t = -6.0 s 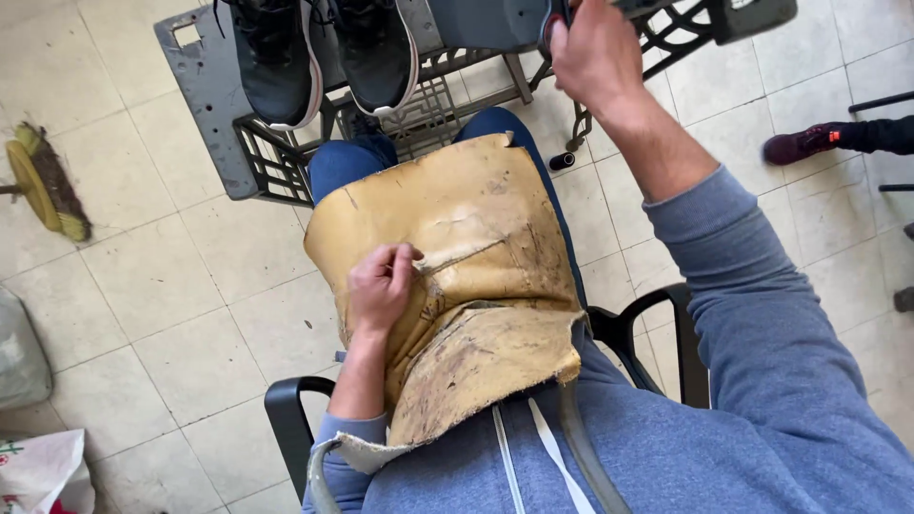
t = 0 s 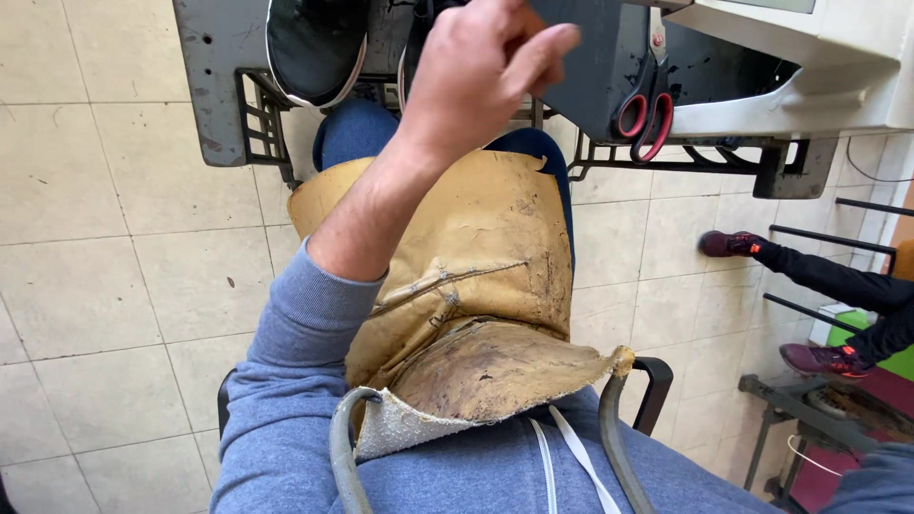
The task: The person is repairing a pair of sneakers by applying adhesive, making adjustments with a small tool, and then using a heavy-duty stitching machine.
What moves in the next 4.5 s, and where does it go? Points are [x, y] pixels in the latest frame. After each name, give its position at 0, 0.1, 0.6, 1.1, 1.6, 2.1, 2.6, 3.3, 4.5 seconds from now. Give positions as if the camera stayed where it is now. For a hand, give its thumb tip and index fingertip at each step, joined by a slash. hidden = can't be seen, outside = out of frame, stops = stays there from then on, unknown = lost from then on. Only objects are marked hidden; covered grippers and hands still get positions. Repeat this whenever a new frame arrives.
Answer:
red and black handled scissors: [653, 74] [653, 74] [675, 72] [681, 146] [663, 157] [629, 124] [673, 61] [666, 104] [666, 104]
black sneaker with white sole: [423, 36] [423, 36] [423, 36] [423, 36] [423, 36] [423, 36] [423, 36] [443, 35] [506, 272]
thin dark thread: hidden hidden [547, 52] [552, 40] [551, 24] hidden hidden hidden hidden
left hand: [571, 34]/[548, 74] [546, 42]/[556, 25] [541, 98]/[543, 88] [561, 66]/[538, 49] [543, 44]/[555, 38] [531, 102]/[528, 118] [432, 241]/[434, 200] [375, 179]/[341, 197] [439, 271]/[419, 220]
right hand: [874, 248]/[900, 235] [857, 248]/[883, 236] [626, 106]/[672, 98] [654, 187]/[671, 186] [648, 224]/[693, 190] [640, 179]/[659, 173] [654, 95]/[675, 102] [436, 5]/outside [532, 281]/[504, 266]

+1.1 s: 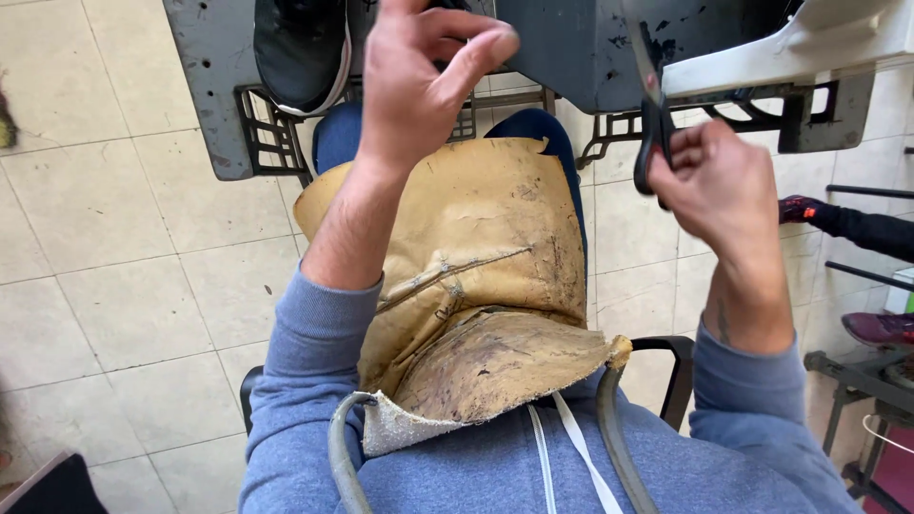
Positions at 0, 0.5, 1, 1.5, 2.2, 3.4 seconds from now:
red and black handled scissors: [654, 106] [627, 119] [594, 89] [656, 16] [653, 64] [653, 64]
black sneaker with white sole: [406, 19] [406, 19] [406, 19] [406, 19] [414, 24] [497, 259]
left hand: [508, 37]/[485, 23] [487, 16]/[501, 9] [497, 79]/[496, 97] [424, 232]/[423, 191] [357, 176]/[329, 196] [420, 260]/[400, 212]
right hand: [648, 155]/[668, 151] [636, 194]/[685, 152] [624, 147]/[645, 138] [645, 56]/[668, 61] outside [520, 264]/[496, 251]

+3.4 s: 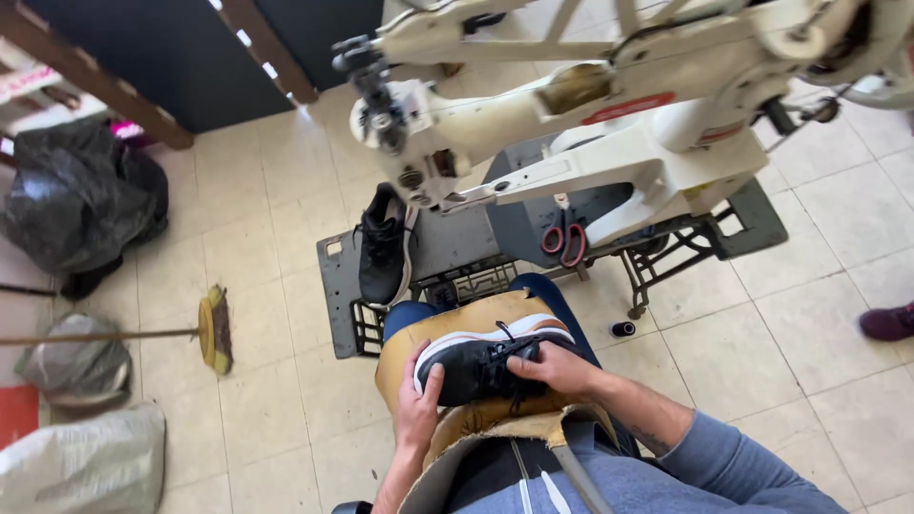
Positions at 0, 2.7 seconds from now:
black sneaker with white sole: [493, 363] [454, 269]
right hand: [507, 362]/[501, 363] [441, 252]/[434, 274]

